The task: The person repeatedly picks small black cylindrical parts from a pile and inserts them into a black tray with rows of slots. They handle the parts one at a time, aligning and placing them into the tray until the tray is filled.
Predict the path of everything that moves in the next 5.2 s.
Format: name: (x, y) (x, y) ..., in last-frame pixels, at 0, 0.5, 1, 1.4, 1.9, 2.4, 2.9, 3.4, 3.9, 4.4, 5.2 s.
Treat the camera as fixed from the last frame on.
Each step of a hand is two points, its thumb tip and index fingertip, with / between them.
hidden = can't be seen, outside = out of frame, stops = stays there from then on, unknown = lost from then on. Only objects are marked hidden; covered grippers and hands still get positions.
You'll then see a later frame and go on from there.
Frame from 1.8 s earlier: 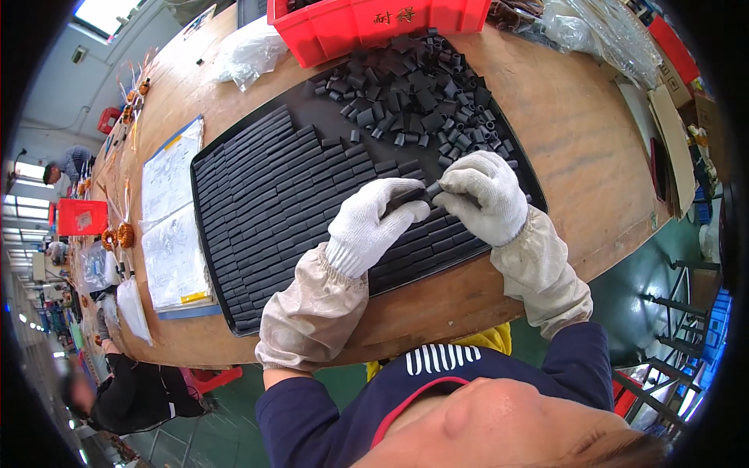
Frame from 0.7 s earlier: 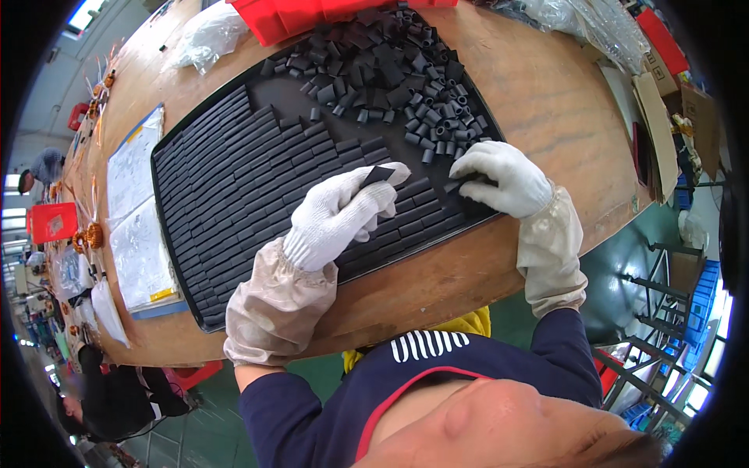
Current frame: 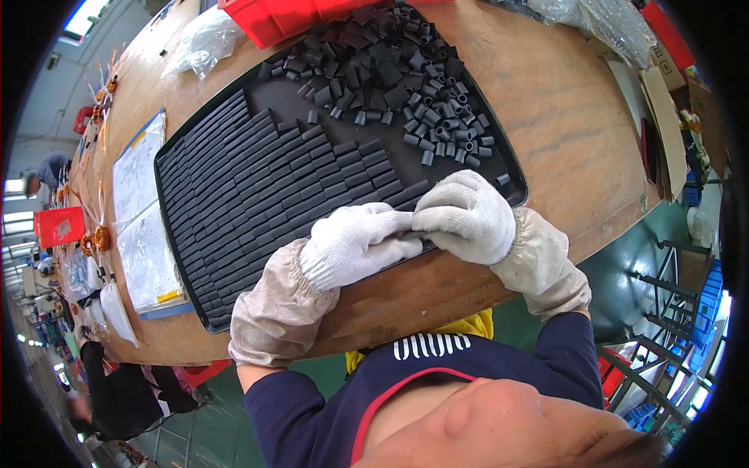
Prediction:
black rubber sleeve: (407, 233) (407, 221) (403, 215) (406, 217) (409, 220) (407, 219) (440, 181) hidden hidden hidden (446, 191)
small dark gray cylinder: hidden hidden (472, 167) (429, 218) (424, 216) hidden hidden hidden hidden hidden hidden
black rubber sleeve: hidden hidden hidden hidden hidden hidden hidden (390, 199) (407, 214) (405, 239) (411, 231)
left hand: (418, 253)/(423, 219) (410, 244)/(414, 211) (406, 232)/(407, 207) (406, 232)/(410, 205) (407, 237)/(411, 207) (409, 236)/(411, 204) (392, 233)/(401, 174) (381, 223)/(402, 172) (395, 226)/(410, 205) (417, 260)/(424, 222) (414, 253)/(416, 222)
right hand: (430, 232)/(409, 218) (479, 171)/(484, 160) (475, 172)/(479, 160) (436, 225)/(430, 213) (433, 222)/(434, 210) (429, 227)/(423, 214) (459, 185)/(447, 172) (467, 192)/(446, 184) (449, 210)/(432, 198) (443, 249)/(422, 238) (468, 173)/(438, 155)

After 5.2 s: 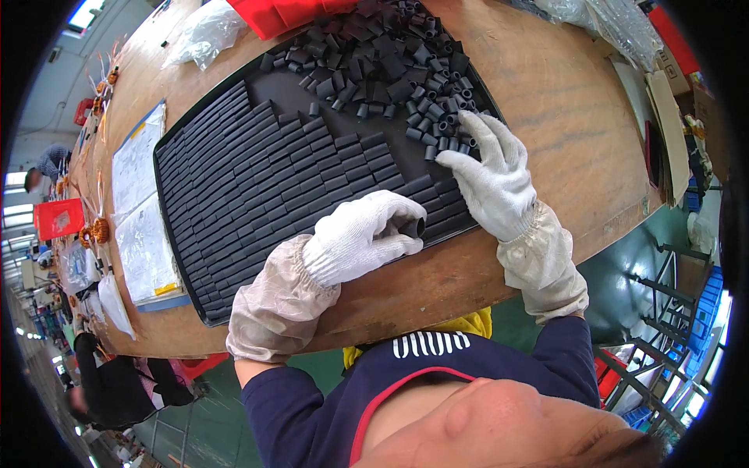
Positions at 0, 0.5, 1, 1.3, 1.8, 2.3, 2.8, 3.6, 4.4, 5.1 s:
black rubber sleeve: (412, 227) (416, 228) (418, 230) (416, 229) (406, 216) (408, 215) (426, 190) (446, 184) stops
small dark gray cylinder: hidden hidden hidden (455, 163) (427, 216) (422, 212) hidden hidden hidden hidden
left hand: (415, 249)/(417, 217) (419, 254)/(426, 215) (420, 255)/(427, 217) (418, 250)/(425, 215) (407, 231)/(414, 202) (412, 235)/(413, 202) (418, 226)/(416, 189) (394, 201)/(412, 169) (489, 187)/(510, 178) (389, 20)/outside
right hand: (471, 170)/(441, 151) (472, 165)/(442, 152) (470, 167)/(449, 158) (472, 169)/(457, 153) (435, 221)/(432, 209) (432, 221)/(425, 211) (444, 193)/(433, 178) (489, 134)/(472, 118) (493, 119)/(478, 105) (485, 128)/(475, 114)

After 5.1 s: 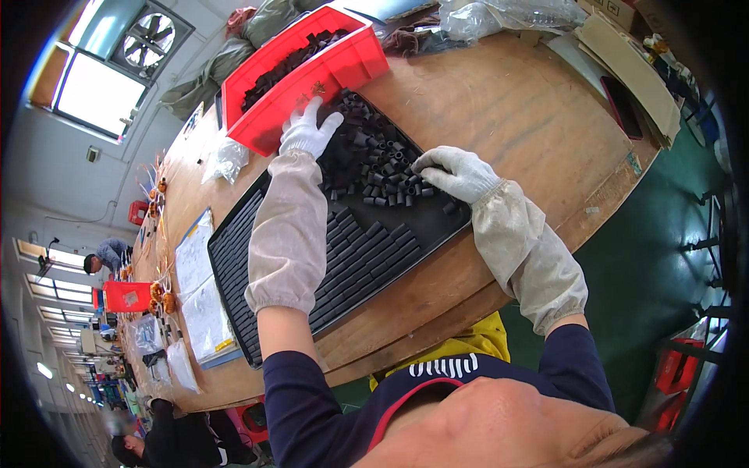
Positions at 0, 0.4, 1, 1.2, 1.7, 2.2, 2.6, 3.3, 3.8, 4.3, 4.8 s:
bunch of black rubber sleeves: hidden hidden (323, 149) (325, 189) (350, 224) (362, 238) (360, 255) (366, 238) (358, 234) (349, 227) (343, 226)
black rubber sleeve: hidden hidden hidden hidden hidden (374, 221) (390, 203) (394, 196) (389, 222) (389, 234) (390, 223)
left hand: (339, 117)/(314, 100) (341, 119)/(336, 107) (307, 144)/(318, 127) (307, 179)/(326, 167) (336, 208)/(359, 200) (349, 217)/(371, 208) (356, 226)/(381, 222) (351, 227)/(369, 205) (345, 225)/(356, 203) (352, 225)/(367, 205) (347, 220)/(368, 206)
right hand: (426, 175)/(418, 167) (425, 176)/(418, 169) (427, 173)/(420, 166) (445, 185)/(438, 173) (436, 212)/(425, 198) (389, 216)/(366, 206) (400, 208)/(385, 196) (399, 202)/(390, 193) (396, 224)/(384, 220) (397, 235)/(383, 230) (395, 224)/(383, 220)

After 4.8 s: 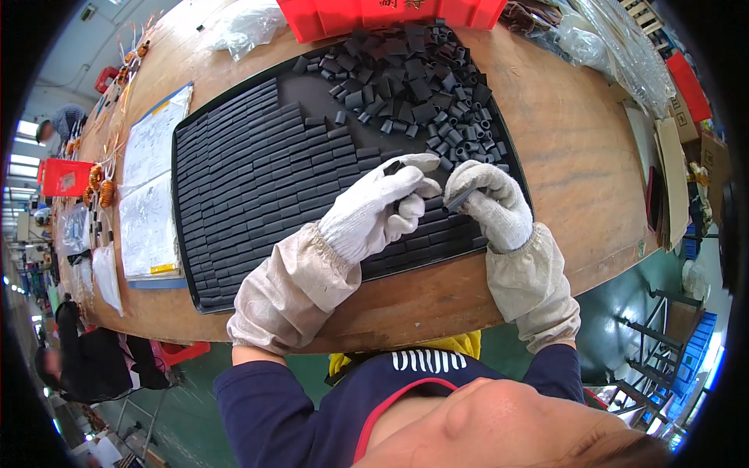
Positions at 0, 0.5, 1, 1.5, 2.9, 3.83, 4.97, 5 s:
bunch of black rubber sleeves: (396, 172) (397, 174) (402, 214) (404, 197) (402, 193) (389, 197) hidden hidden
black rubber sleeve: (460, 198) (460, 194) (457, 193) (449, 191) (441, 192) hidden hidden hidden
left hand: (413, 171)/(432, 161) (408, 166)/(428, 154) (418, 176)/(437, 185) (442, 198)/(443, 188) (437, 192)/(437, 180) (396, 150)/(420, 155) (436, 189)/(441, 188) (433, 186)/(439, 184)
right hand: (464, 201)/(455, 191) (465, 197)/(457, 186) (464, 195)/(455, 186) (455, 194)/(448, 184) (453, 196)/(447, 177) (455, 190)/(437, 172) (469, 180)/(466, 166) (472, 172)/(471, 158)

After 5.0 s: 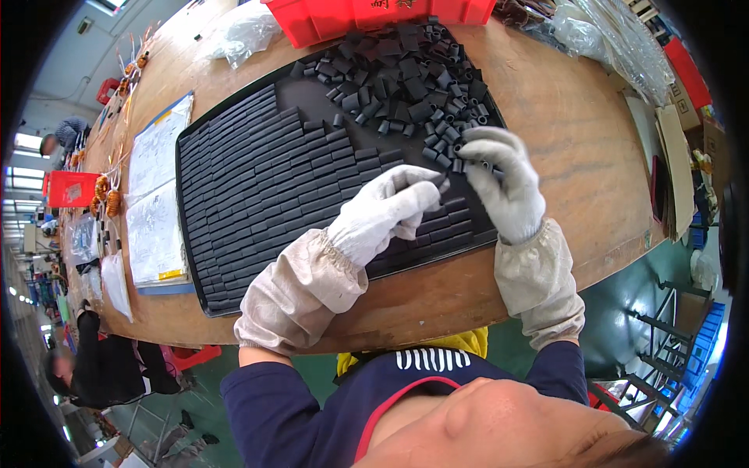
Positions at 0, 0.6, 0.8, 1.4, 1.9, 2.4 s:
left hand: (432, 184)/(438, 182) (425, 176)/(427, 178) (426, 180)/(426, 177) (441, 198)/(435, 189) (444, 201)/(442, 189) (304, 98)/(296, 83)
right hand: (471, 168)/(468, 154) (465, 174)/(468, 158) (463, 183)/(464, 167) (466, 186)/(467, 173) (451, 194)/(449, 184) (454, 180)/(450, 164)

